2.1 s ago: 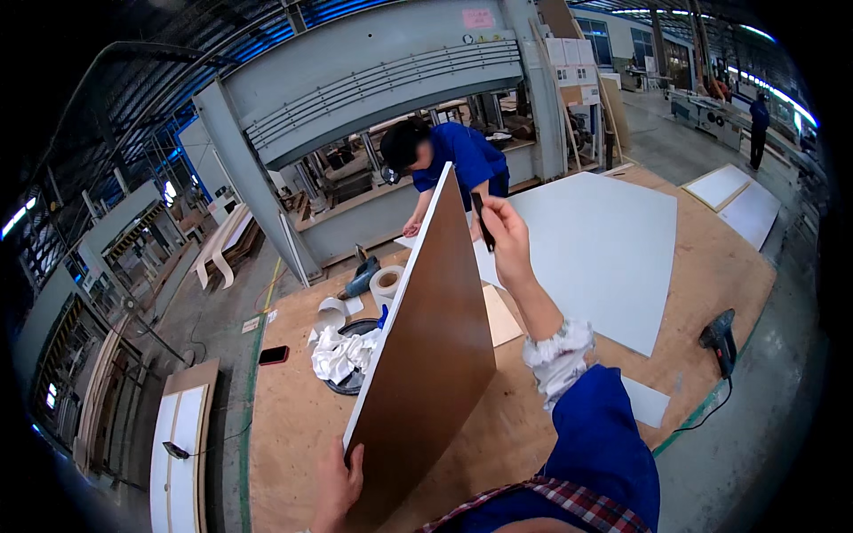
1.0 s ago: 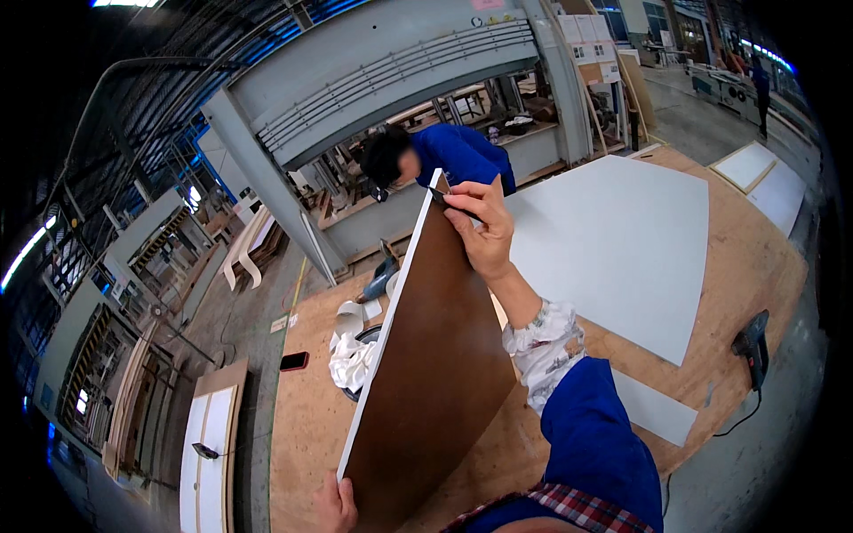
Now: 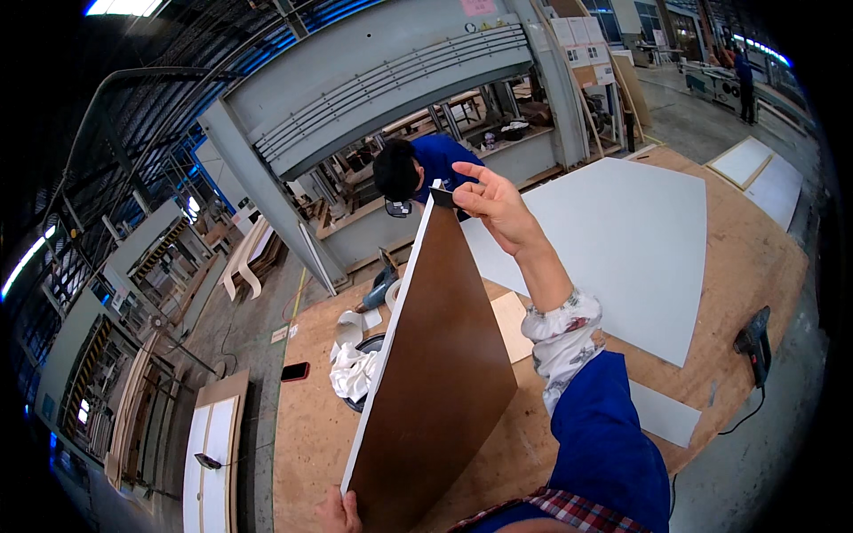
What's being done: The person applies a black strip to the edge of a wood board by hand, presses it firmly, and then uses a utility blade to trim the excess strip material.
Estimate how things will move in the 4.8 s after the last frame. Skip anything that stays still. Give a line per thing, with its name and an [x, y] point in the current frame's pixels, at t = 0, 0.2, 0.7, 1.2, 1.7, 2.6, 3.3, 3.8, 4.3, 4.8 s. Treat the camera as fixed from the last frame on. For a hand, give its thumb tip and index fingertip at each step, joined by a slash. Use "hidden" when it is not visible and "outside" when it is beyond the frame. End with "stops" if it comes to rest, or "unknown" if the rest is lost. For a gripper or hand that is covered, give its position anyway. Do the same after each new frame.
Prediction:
brown wood board with white edge: [431, 366] [431, 367] [435, 368] [434, 368] [432, 366] [432, 367] [430, 362] [430, 362] [436, 377] [483, 417]
black utility blade: [448, 200] [446, 207] [458, 182] [452, 188] [458, 197] [452, 184] [444, 200] [445, 200] [441, 206] [519, 189]
left hand: [348, 488]/[345, 488] [349, 489]/[345, 489] [348, 489]/[345, 490] [348, 488]/[344, 490] [348, 492]/[346, 494] [350, 490]/[348, 494] [347, 489]/[347, 494] [348, 487]/[348, 493] [361, 484]/[345, 476] [390, 490]/[369, 470]
right hand: [454, 195]/[452, 169] [455, 202]/[450, 173] [469, 182]/[469, 165] [462, 187]/[466, 167] [467, 205]/[464, 190] [457, 190]/[455, 178] [451, 208]/[450, 199] [452, 210]/[451, 202] [444, 216]/[445, 207] [521, 201]/[519, 207]

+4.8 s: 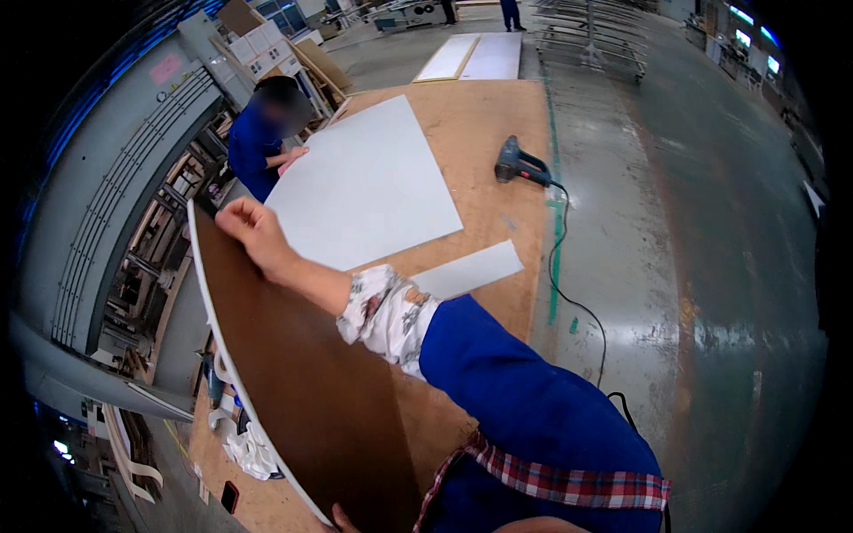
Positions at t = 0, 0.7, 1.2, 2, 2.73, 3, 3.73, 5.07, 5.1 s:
brown wood board with white edge: [317, 380] [433, 378] [417, 340] [432, 339] [429, 336] [431, 336] [432, 334] [426, 350] [427, 350]
black utility blade: [213, 211] [428, 163] [402, 153] [381, 123] [371, 133] [379, 123] [380, 135] [380, 178] [381, 178]
left hand: [340, 492]/[314, 494] [411, 511]/[395, 510] [363, 182]/[335, 162] [367, 92]/[360, 109] [356, 106]/[348, 122] [368, 98]/[359, 111] [367, 111]/[355, 126] [370, 153]/[360, 169] [371, 154]/[360, 170]
right hand: [219, 217]/[221, 222] [422, 118]/[402, 115] [407, 153]/[400, 156] [401, 139]/[392, 137] [393, 155]/[393, 150] [396, 152]/[396, 144] [397, 166]/[400, 155] [396, 209]/[400, 199] [396, 210]/[400, 200]

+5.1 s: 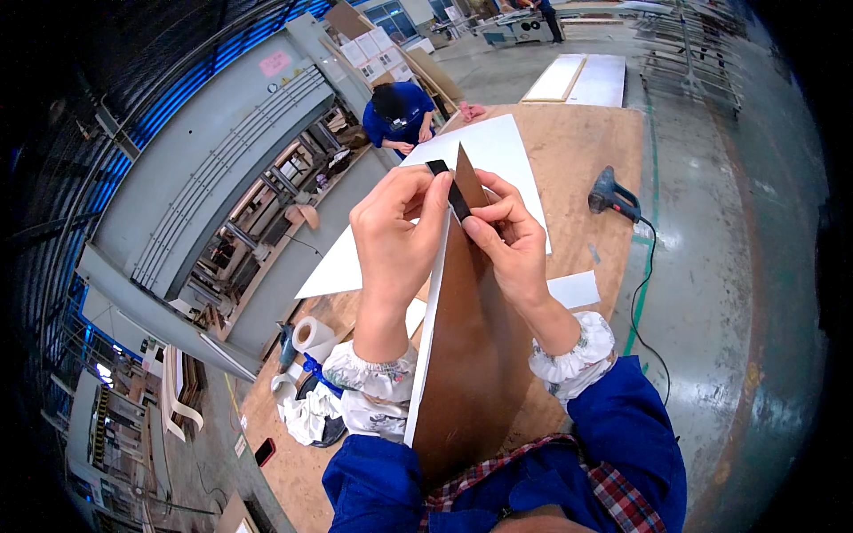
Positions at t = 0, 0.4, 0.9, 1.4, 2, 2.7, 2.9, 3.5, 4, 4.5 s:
brown wood board with white edge: [469, 346] [472, 343] [466, 350] [457, 357] [459, 386] [456, 388] [453, 385] [448, 409] [442, 418] [446, 431]
black utility blade: [456, 197] [456, 211] [451, 239] [447, 277] [445, 330] [431, 391] [427, 408] [420, 441] [409, 467] [410, 488]
left hand: [446, 177]/[438, 189] [446, 188]/[438, 201] [437, 218]/[435, 225] [434, 258]/[434, 267] [435, 318]/[436, 323] [418, 384]/[416, 390] [414, 404]/[410, 411] [407, 440]/[402, 445] [397, 468]/[393, 472] [397, 489]/[393, 494]
right hand: [467, 225]/[472, 217] [467, 236]/[474, 229] [460, 263]/[468, 258] [456, 301]/[465, 295] [455, 347]/[463, 342] [441, 402]/[449, 396] [438, 419]/[444, 411] [430, 446]/[440, 441] [422, 468]/[431, 465] [423, 489]/[430, 484]

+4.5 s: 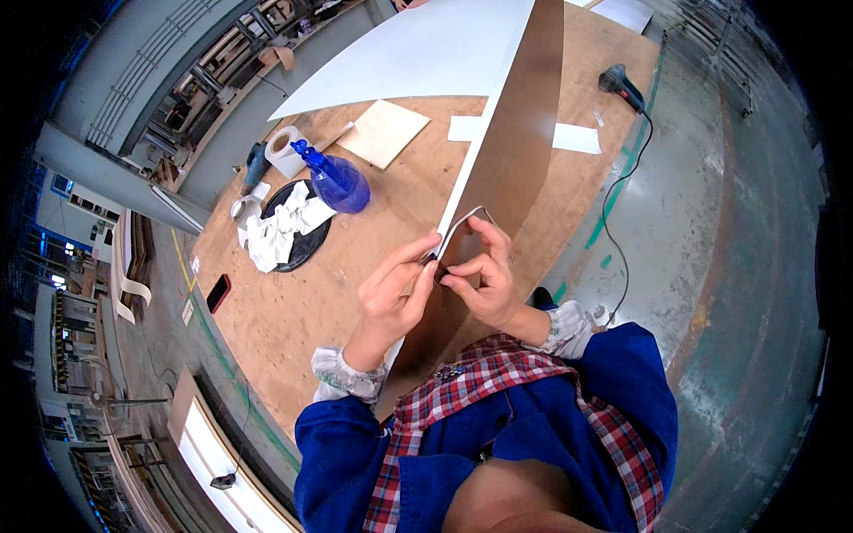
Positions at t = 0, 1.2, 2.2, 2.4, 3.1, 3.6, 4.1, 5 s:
brown wood board with white edge: [496, 187] [485, 215] [478, 211] [472, 216] [493, 274] [496, 285] [489, 292] [483, 280]
black utility blade: [439, 269] [419, 315] [562, 78] [545, 70] [534, 122] [530, 143] [457, 191] [416, 275]
left hand: [432, 261]/[425, 269] [409, 319]/[408, 312] [402, 336]/[381, 356] [400, 333]/[381, 356] [395, 313]/[398, 327] [408, 321]/[410, 337] [412, 328]/[401, 336] [452, 313]/[442, 307]
right hand: [444, 281]/[455, 272] [425, 324]/[435, 306] [564, 79]/[553, 82] [549, 70]/[540, 72] [529, 123]/[523, 132] [528, 145]/[526, 152] [468, 199]/[469, 196] [438, 261]/[425, 260]

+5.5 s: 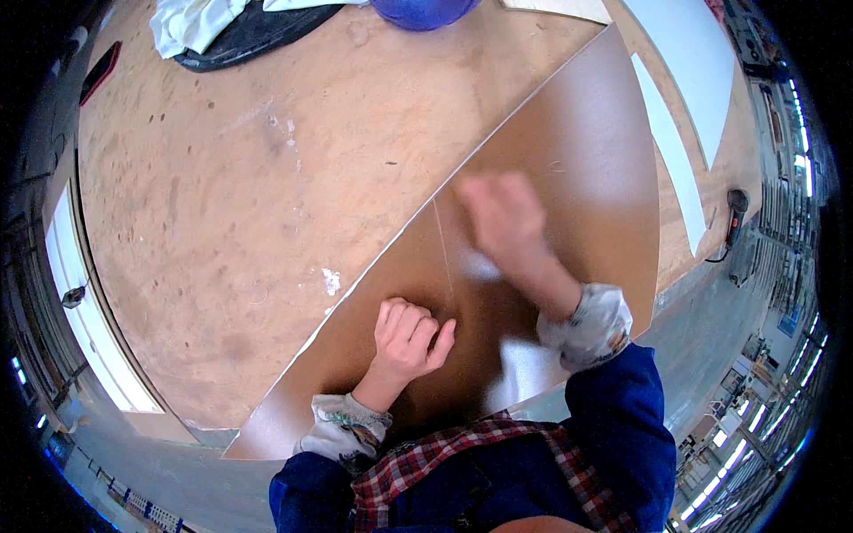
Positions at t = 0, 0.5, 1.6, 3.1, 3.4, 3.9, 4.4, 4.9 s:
brown wood board with white edge: [493, 280] [470, 287] [479, 266] stops
black utility blade: [430, 190] [432, 166] [490, 138] [478, 151] [474, 155] [460, 171] [464, 164] [444, 192]
left hand: [446, 320]/[432, 328] [456, 332]/[433, 347] [469, 119]/[466, 116] [462, 134]/[462, 129] [458, 135]/[459, 130] [444, 152]/[446, 148] [450, 146]/[450, 143] [426, 174]/[428, 172]
right hand: [479, 199]/[467, 180] [460, 206]/[451, 185] [508, 154]/[511, 141] [496, 168]/[500, 159] [490, 175]/[494, 166] [475, 191]/[480, 181] [483, 183]/[487, 172] [463, 209]/[464, 197]

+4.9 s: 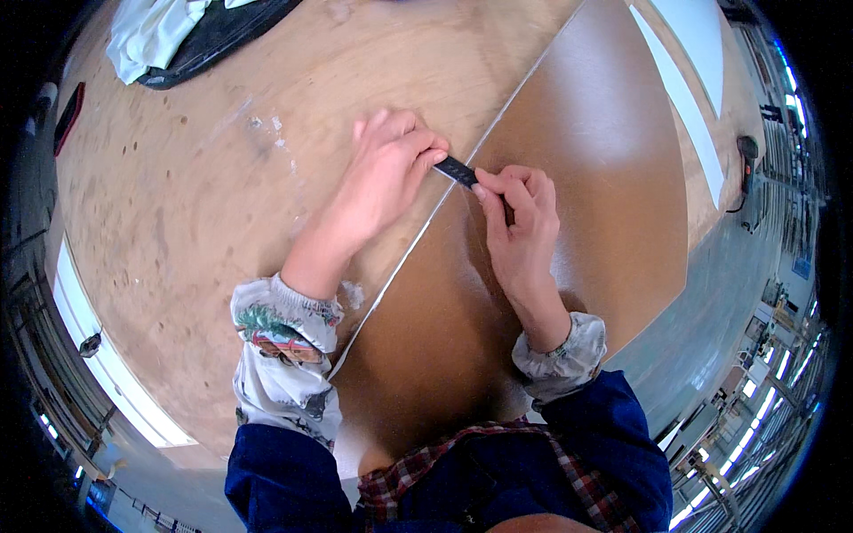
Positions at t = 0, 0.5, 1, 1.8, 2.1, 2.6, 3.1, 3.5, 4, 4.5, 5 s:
black utility blade: [460, 173] [437, 211] [415, 249] [367, 334] [391, 277] [371, 295] [386, 273] [376, 269] [381, 278] [369, 298] [352, 320]
left hand: [437, 156]/[438, 153] [415, 197]/[415, 189] [393, 237]/[394, 228] [344, 328]/[344, 320] [369, 273]/[367, 265] [350, 289]/[351, 274] [338, 261]/[327, 226] [355, 261]/[350, 235] [363, 268]/[355, 249] [352, 288]/[345, 272] [335, 310]/[330, 295]
right hand: [483, 190]/[484, 176] [459, 228]/[458, 211] [437, 264]/[436, 249] [390, 344]/[385, 333] [416, 289]/[412, 277] [395, 306]/[393, 298] [413, 292]/[414, 285] [401, 287]/[404, 279] [397, 293]/[405, 287] [384, 315]/[393, 310] [368, 337]/[375, 331]

